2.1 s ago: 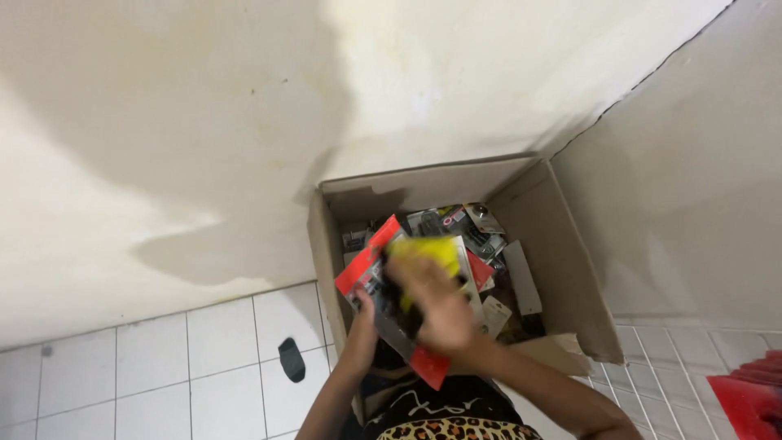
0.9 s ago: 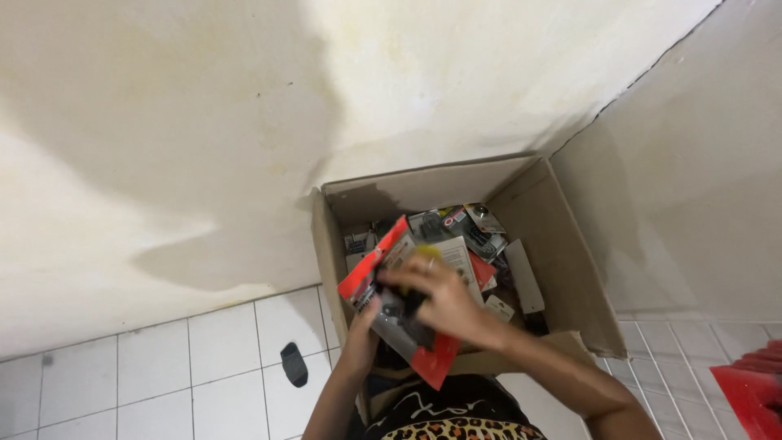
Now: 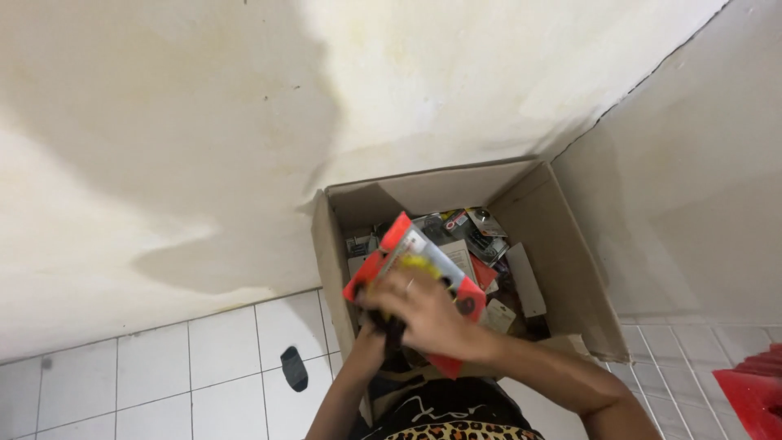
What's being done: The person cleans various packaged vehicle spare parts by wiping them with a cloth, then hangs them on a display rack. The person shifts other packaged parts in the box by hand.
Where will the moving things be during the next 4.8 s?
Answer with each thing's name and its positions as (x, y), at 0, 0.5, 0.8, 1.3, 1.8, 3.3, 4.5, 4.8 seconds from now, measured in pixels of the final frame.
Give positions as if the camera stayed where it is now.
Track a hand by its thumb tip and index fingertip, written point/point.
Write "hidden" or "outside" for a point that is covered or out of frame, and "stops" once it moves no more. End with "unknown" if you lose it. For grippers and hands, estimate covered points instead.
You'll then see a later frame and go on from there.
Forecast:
red and gray brake pad package: (414, 295) (407, 298) (423, 307) (382, 271) (397, 270) (397, 315) (433, 354) (438, 357)
yellow and black cloth: (401, 293) (427, 292) (444, 314) (465, 326) (421, 319) (466, 331) (457, 343) (430, 328)
left hand: (405, 318)/(404, 298) (394, 321)/(395, 302) (404, 322)/(390, 275) (377, 307)/(371, 287) (377, 304)/(386, 289) (369, 290)/(383, 281) (416, 335)/(416, 317) (426, 344)/(430, 330)
right hand: (387, 305)/(368, 283) (417, 301)/(405, 278) (432, 318)/(425, 296) (446, 330)/(440, 312) (420, 352)/(400, 318) (459, 323)/(451, 304) (469, 358)/(441, 336) (435, 328)/(412, 305)

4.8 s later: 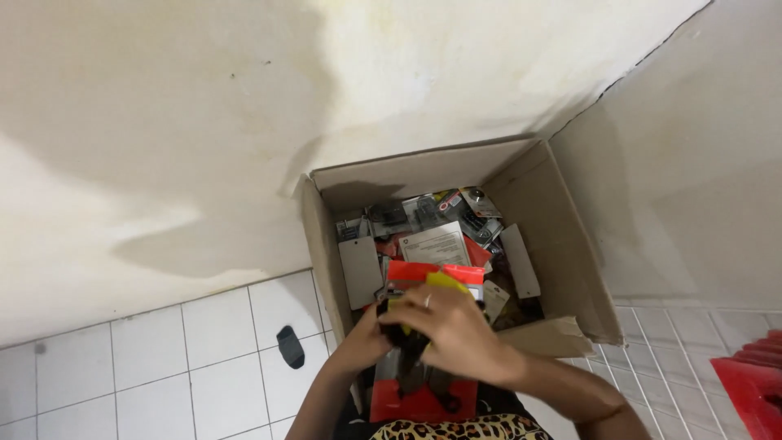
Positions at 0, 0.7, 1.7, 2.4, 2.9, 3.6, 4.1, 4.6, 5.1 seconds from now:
red and gray brake pad package: (426, 342) (423, 341) (433, 343) (390, 300) (370, 272) (355, 258) (396, 283) (400, 289) (394, 281)
yellow and black cloth: (418, 315) (444, 307) (433, 311) (468, 290) (461, 288) (436, 317) (388, 276) (432, 305) (434, 306)
left hand: (414, 330)/(418, 315) (408, 328)/(413, 310) (428, 370)/(434, 325) (391, 322)/(377, 282) (391, 297)/(369, 268) (368, 283)/(355, 265) (350, 287)/(373, 269) (375, 285)/(383, 274) (363, 280)/(372, 269)
right hand: (423, 315)/(399, 292) (445, 314)/(422, 305) (433, 318)/(410, 303) (449, 303)/(440, 280) (449, 303)/(441, 278) (414, 348)/(407, 329) (378, 287)/(371, 268) (418, 307)/(415, 285) (425, 291)/(429, 275)

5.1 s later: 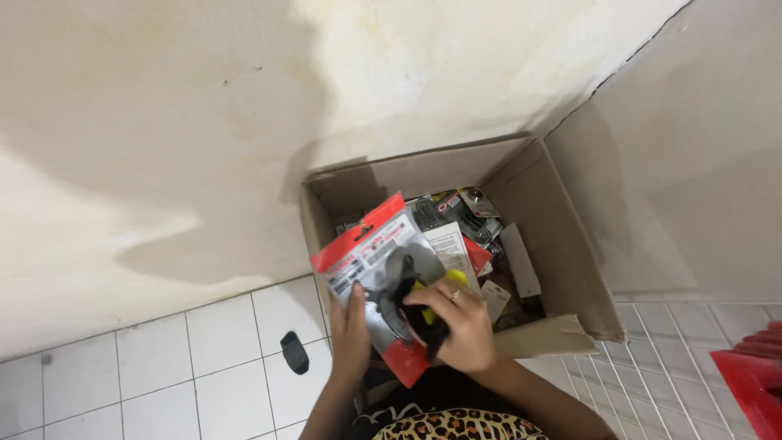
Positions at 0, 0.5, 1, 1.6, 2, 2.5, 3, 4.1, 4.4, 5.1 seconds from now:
red and gray brake pad package: (390, 290) (367, 288) (410, 321) (418, 304) (417, 311) (378, 301) (345, 268) stops
yellow and black cloth: (428, 313) (446, 299) (441, 268) (391, 289) (383, 269) (442, 286) (432, 286) (418, 290) (425, 304) (429, 310)
left hand: (358, 289)/(368, 278) (338, 287)/(348, 282) (369, 298)/(377, 294) (393, 310)/(390, 302) (391, 314)/(392, 316) (356, 298)/(370, 303) (317, 289)/(329, 279) (273, 289)/(324, 233) (270, 295)/(314, 241) (270, 282)/(334, 222)
right hand: (419, 299)/(421, 283) (426, 304)/(427, 286) (413, 283)/(414, 267) (371, 300)/(375, 266) (370, 294)/(371, 268) (433, 279)/(432, 278) (421, 276)/(431, 261) (395, 330)/(397, 296) (415, 350)/(389, 303) (418, 342)/(399, 317)

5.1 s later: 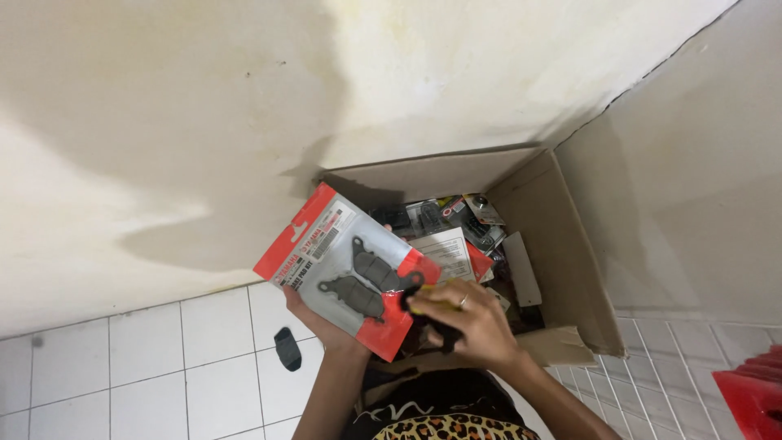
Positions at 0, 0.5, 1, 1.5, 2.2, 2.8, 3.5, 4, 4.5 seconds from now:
red and gray brake pad package: (349, 270) (351, 272) (375, 273) (348, 267) (391, 287) (391, 301) (379, 307) (372, 306) (349, 284)
yellow and black cloth: (434, 313) (434, 320) (408, 314) (447, 347) (417, 246) (410, 265) (421, 224) (427, 268) (406, 297)
left hand: (278, 275)/(344, 220) (284, 280)/(332, 239) (328, 276)/(369, 253) (284, 277)/(334, 235) (326, 271)/(376, 256) (331, 274)/(373, 259) (327, 269)/(380, 263) (314, 267)/(358, 254) (299, 281)/(339, 251)
right hand: (421, 344)/(403, 318) (425, 333)/(413, 306) (403, 306)/(395, 277) (431, 342)/(425, 323) (371, 279)/(359, 236) (367, 282)/(377, 266) (367, 239)/(381, 233) (361, 267)/(372, 258) (393, 252)/(381, 268)

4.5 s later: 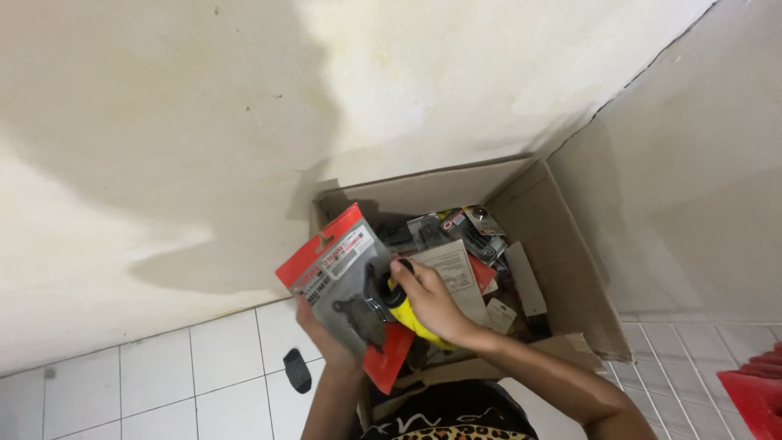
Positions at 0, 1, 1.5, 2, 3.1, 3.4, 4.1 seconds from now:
red and gray brake pad package: (353, 297) (378, 307) (349, 291) (350, 260) (350, 278) (345, 275) (368, 292)
yellow and black cloth: (409, 308) (401, 247) (400, 258) (442, 318) (366, 340) (369, 307) (359, 235)
left hand: (304, 296)/(342, 265) (320, 302)/(365, 270) (305, 305)/(336, 267) (278, 277)/(321, 241) (335, 274)/(363, 246) (331, 279)/(369, 250) (327, 258)/(358, 225)
right hand: (394, 264)/(384, 280) (342, 246)/(357, 245) (367, 261)/(377, 251) (424, 288)/(416, 291) (371, 380)/(347, 344) (364, 335)/(359, 274) (346, 264)/(327, 231)

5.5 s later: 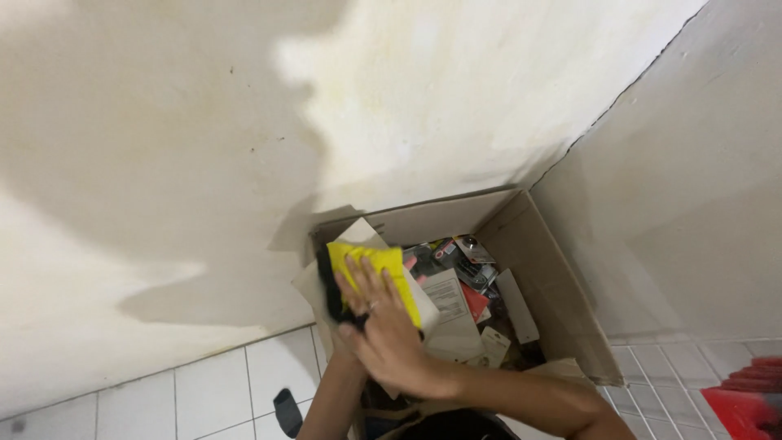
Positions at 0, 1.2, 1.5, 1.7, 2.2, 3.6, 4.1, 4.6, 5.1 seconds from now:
red and gray brake pad package: (367, 297) (376, 314) (364, 292) (386, 302) (380, 311) (523, 359) outside outside outside
yellow and black cloth: (367, 284) (406, 222) (347, 352) (332, 309) (327, 281) (465, 298) stops
left hand: (346, 283)/(356, 255) (328, 267)/(371, 241) (323, 270)/(361, 242) (332, 275)/(361, 251) (340, 270)/(356, 247) (518, 348)/(531, 323) outside outside outside
right hand: (346, 308)/(346, 261) (390, 222)/(389, 191) (344, 378)/(326, 341) (319, 343)/(305, 299) (309, 273)/(297, 245) (573, 400)/(555, 371) outside outside outside

